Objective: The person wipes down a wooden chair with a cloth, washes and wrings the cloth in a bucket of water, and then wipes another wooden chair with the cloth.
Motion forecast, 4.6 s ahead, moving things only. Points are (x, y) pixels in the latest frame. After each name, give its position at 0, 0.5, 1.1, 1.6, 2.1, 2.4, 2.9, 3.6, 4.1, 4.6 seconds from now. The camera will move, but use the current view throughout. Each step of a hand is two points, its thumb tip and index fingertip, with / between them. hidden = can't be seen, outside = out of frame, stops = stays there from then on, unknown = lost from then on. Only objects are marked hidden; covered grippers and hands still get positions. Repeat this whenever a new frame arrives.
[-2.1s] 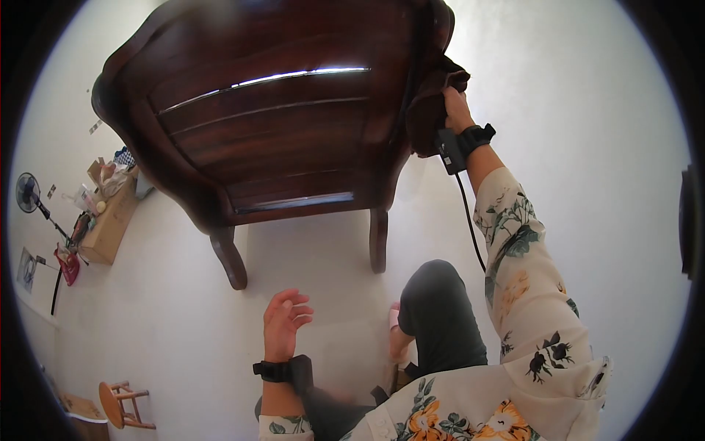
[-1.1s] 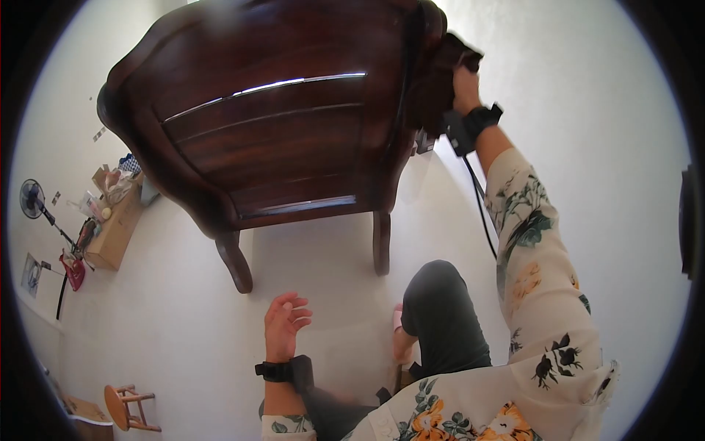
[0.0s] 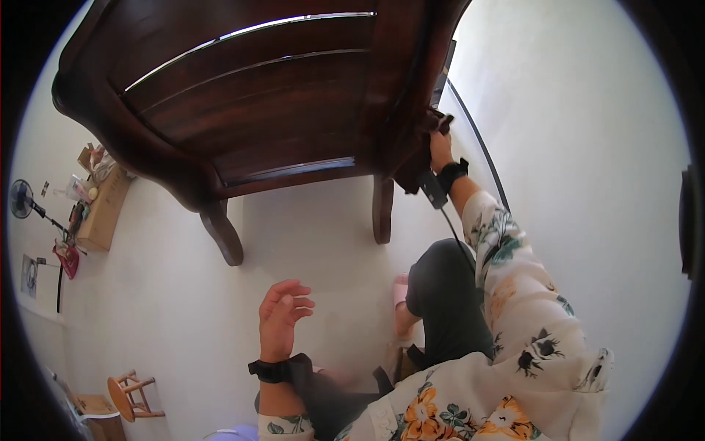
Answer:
dark brown cloth: (416, 152) (409, 164) (406, 80) (387, 135) (303, 104) (201, 123) (333, 85) (372, 130) (351, 126) (335, 123)
left hand: (288, 296)/(296, 283) (287, 298)/(295, 285) (286, 298)/(291, 285) (278, 299)/(284, 287) (287, 304)/(291, 293) (284, 296)/(288, 287) (276, 302)/(280, 293) stops
right hand: (431, 117)/(427, 112) (413, 145)/(417, 131) (374, 74)/(353, 43) (393, 113)/(362, 102) (302, 91)/(266, 83) (191, 112)/(160, 118) (318, 71)/(270, 47) (356, 112)/(323, 97) (350, 108)/(328, 93) (326, 105)/(295, 97)

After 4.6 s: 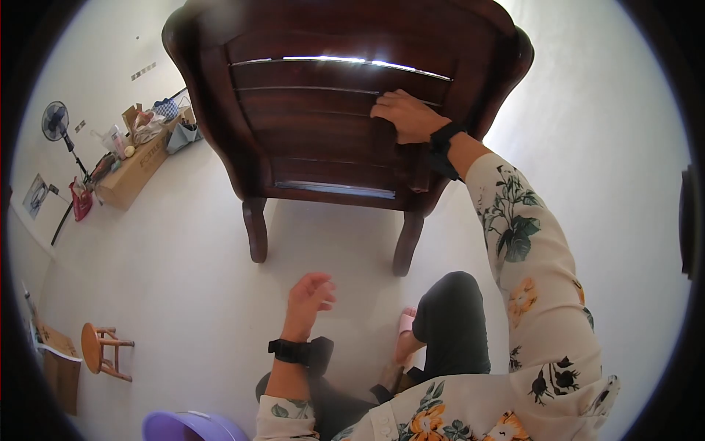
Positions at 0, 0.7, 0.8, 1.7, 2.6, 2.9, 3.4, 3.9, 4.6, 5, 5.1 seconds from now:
dark brown cloth: (399, 143) (419, 146) (426, 150) (394, 149) (330, 248) (331, 248) (339, 249) (357, 219) (311, 198) (371, 193) (390, 196)
right hand: (395, 129)/(376, 117) (411, 125)/(405, 113) (422, 128)/(416, 115) (386, 125)/(376, 110) (339, 227)/(323, 231) (349, 240)/(335, 242) (347, 251)/(334, 249) (368, 222)/(363, 208) (387, 233)/(381, 220) (405, 204)/(404, 196) (411, 198)/(412, 188)

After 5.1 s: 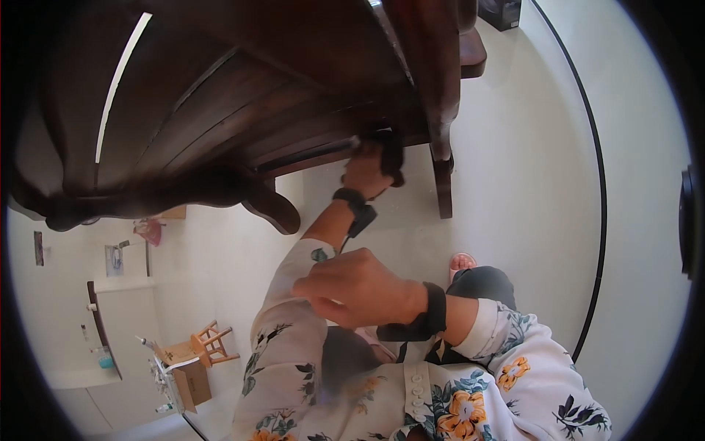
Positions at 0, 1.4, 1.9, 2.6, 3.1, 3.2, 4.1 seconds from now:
dark brown cloth: (383, 153) (336, 166) (340, 167) (377, 162) (289, 181) (281, 185) (402, 158)
left hand: (389, 176)/(380, 144) (331, 183)/(318, 158) (346, 179)/(330, 152) (371, 170)/(361, 143) (285, 187)/(271, 165) (277, 187)/(263, 165) (401, 165)/(388, 134)
right hand: (317, 295)/(303, 291) (297, 278)/(288, 276) (301, 304)/(287, 304) (302, 276)/(290, 274) (301, 282)/(292, 279) (301, 282)/(291, 278) (306, 289)/(294, 288)

